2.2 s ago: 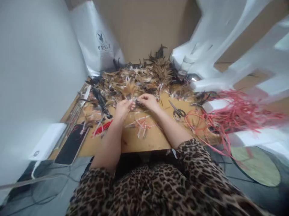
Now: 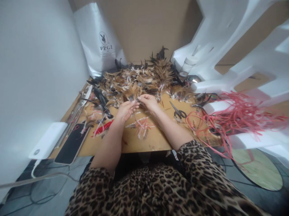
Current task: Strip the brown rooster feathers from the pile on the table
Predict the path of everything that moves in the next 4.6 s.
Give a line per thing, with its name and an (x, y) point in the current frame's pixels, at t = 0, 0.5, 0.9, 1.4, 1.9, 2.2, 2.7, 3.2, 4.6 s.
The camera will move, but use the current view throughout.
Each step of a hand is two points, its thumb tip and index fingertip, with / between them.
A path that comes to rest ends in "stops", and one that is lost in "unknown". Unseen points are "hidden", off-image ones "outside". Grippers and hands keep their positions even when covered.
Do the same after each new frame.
bunch of brown rooster feathers: (133, 94) (134, 95) (126, 94) (126, 93) (133, 96) (133, 95) (128, 91) (133, 93) (135, 95)
left hand: (136, 102)/(136, 102) (136, 102)/(136, 104) (130, 98)/(130, 100) (131, 100)/(131, 100) (135, 103)/(136, 103) (135, 103)/(136, 103) (133, 99)/(133, 102) (137, 102)/(137, 104) (138, 104)/(137, 105)
right hand: (138, 97)/(139, 99) (137, 99)/(138, 101) (141, 105)/(140, 105) (143, 98)/(142, 97) (142, 100)/(140, 100) (140, 101)/(139, 101) (137, 98)/(140, 104) (138, 99)/(139, 102) (137, 98)/(139, 101)

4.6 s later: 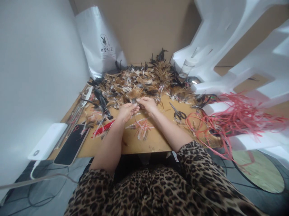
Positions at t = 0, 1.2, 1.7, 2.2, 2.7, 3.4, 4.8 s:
bunch of brown rooster feathers: (135, 96) (138, 95) (134, 94) (129, 94) (129, 93) (130, 94) (137, 95)
short pink tying string: hidden hidden hidden hidden (149, 114) (153, 118) (140, 105)
left hand: (138, 105)/(137, 106) (139, 105)/(139, 108) (137, 103)/(138, 105) (133, 100)/(134, 102) (134, 100)/(134, 102) (135, 101)/(135, 102) (139, 105)/(138, 106)

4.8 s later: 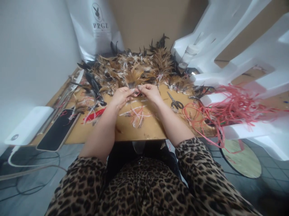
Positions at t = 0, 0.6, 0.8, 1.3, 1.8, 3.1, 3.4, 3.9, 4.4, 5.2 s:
bunch of brown rooster feathers: (133, 79) (130, 78) (130, 78) (127, 77) (120, 74) (132, 78) (133, 79) (136, 81) (143, 88) (134, 83)
short pink tying string: (137, 91) (136, 89) (135, 89) (134, 92) (134, 94) (139, 89) (139, 90) (147, 94) (143, 98) (140, 88)
left hand: (135, 90)/(135, 92) (134, 88)/(132, 90) (134, 88)/(131, 91) (132, 86)/(132, 88) (126, 83)/(126, 84) (134, 90)/(134, 90) (135, 91)/(135, 91) (137, 93)/(138, 94) (143, 99)/(142, 100) (135, 92)/(137, 92)
right hand: (138, 87)/(139, 90) (140, 87)/(141, 89) (136, 91)/(137, 92) (136, 94)/(138, 96) (138, 97)/(140, 98) (144, 88)/(144, 88) (144, 89)/(144, 88) (143, 88)/(144, 89) (142, 94)/(141, 95) (143, 87)/(144, 90)

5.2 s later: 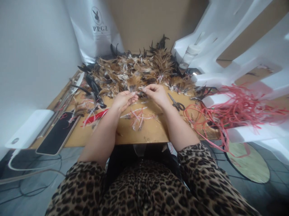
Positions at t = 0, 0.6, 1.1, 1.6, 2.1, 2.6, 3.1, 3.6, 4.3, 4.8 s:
bunch of brown rooster feathers: (134, 85) (137, 91) (142, 83) (140, 87) (146, 84) (141, 90) (144, 84) (145, 84) (147, 82) (144, 85)
short pink tying string: (140, 89) (141, 92) (141, 95) (142, 95) (143, 95) (141, 95) (139, 96) (140, 97) (143, 93) (142, 93)
left hand: (135, 93)/(137, 93) (143, 104)/(140, 109) (142, 93)/(141, 97) (138, 96)/(138, 98) (143, 96)/(143, 98) (138, 103)/(138, 108) (139, 96)/(140, 98) (140, 96)/(140, 100) (140, 98)/(141, 99) (140, 93)/(141, 95)
right hand: (143, 89)/(144, 92) (137, 98)/(136, 100) (143, 93)/(144, 94) (137, 100)/(137, 104) (145, 93)/(144, 93) (141, 99)/(140, 101) (141, 95)/(141, 93) (140, 96)/(141, 98) (142, 91)/(146, 94) (141, 95)/(145, 97)

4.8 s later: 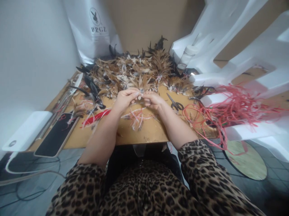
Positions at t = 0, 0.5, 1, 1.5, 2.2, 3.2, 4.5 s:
bunch of brown rooster feathers: (143, 85) (142, 90) (139, 89) (138, 89) stops
short pink tying string: (141, 94) (140, 98) (138, 98) (138, 98) (138, 99) (138, 99) (136, 95)
left hand: (140, 94)/(140, 95) (140, 97)/(140, 100) (141, 102)/(140, 101) (141, 101)/(139, 100) (140, 100)/(138, 100) (138, 99)/(136, 99) (136, 98)/(138, 96)
right hand: (140, 95)/(145, 97) (138, 99)/(141, 102) (137, 96)/(141, 100) (141, 99)/(139, 99) (140, 100)/(140, 100) (140, 99)/(140, 100) (139, 97)/(136, 95)

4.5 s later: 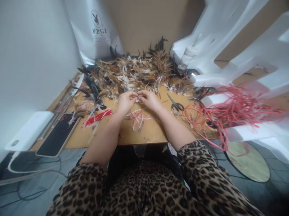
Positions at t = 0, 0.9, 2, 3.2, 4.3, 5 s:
bunch of brown rooster feathers: (137, 89) (136, 90) (142, 91) (142, 86) (141, 86) (139, 87)
left hand: (136, 99)/(138, 96) (135, 98)/(136, 98) (138, 100)/(138, 101) (139, 95)/(137, 93) (139, 95)/(137, 96) (138, 93)/(135, 96)
right hand: (140, 98)/(136, 95) (139, 98)/(136, 95) (147, 96)/(144, 97) (141, 91)/(142, 94) (139, 93)/(141, 96) (137, 94)/(138, 98)

